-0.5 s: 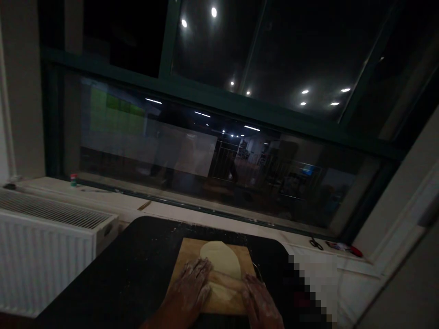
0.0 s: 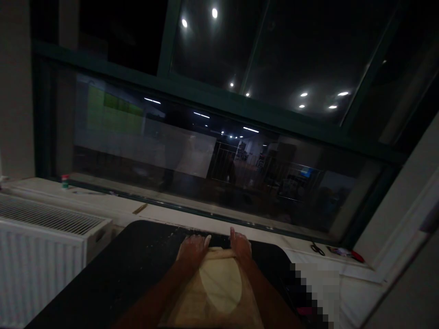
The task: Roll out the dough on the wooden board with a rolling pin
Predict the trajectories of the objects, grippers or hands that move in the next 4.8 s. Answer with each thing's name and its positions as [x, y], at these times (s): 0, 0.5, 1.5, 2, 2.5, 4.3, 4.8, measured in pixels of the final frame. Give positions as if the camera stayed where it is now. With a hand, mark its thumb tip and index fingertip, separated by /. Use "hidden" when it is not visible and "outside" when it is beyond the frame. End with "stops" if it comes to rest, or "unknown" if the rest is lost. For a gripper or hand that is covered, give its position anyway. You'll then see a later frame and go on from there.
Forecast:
wooden rolling pin: [219, 254] [223, 261] [228, 258] [229, 262] [234, 272] [220, 250] [224, 259]
left hand: [206, 242]/[207, 242] [210, 256]/[211, 245] [215, 249]/[214, 240] [218, 259]/[219, 248] [219, 272]/[223, 260] [206, 247]/[209, 242] [210, 268]/[216, 251]
right hand: [229, 230]/[229, 237] [239, 254]/[235, 249] unknown

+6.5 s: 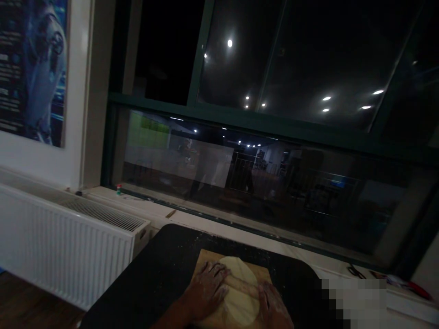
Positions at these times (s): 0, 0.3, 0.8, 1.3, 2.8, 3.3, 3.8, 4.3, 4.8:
wooden rolling pin: [241, 286] [241, 270] [241, 274] [242, 283] [237, 311] [240, 295] [240, 297] [240, 308] [244, 293]
left hand: [226, 285]/[232, 270] [228, 258]/[230, 248] [225, 262]/[230, 250] [223, 282]/[228, 267] [220, 297]/[226, 278] [222, 279]/[226, 263] [220, 284]/[225, 269] [219, 308]/[225, 285] [223, 282]/[227, 263]

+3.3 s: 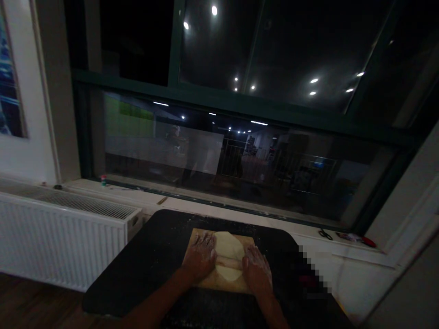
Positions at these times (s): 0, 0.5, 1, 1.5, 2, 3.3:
wooden rolling pin: [229, 262] [229, 264] [229, 272] [233, 261] [232, 273] [233, 261]
left hand: [213, 252]/[216, 239] [211, 256]/[215, 244] [211, 274]/[216, 256] [214, 254]/[218, 239] [216, 278]/[221, 258] [217, 261]/[220, 249]

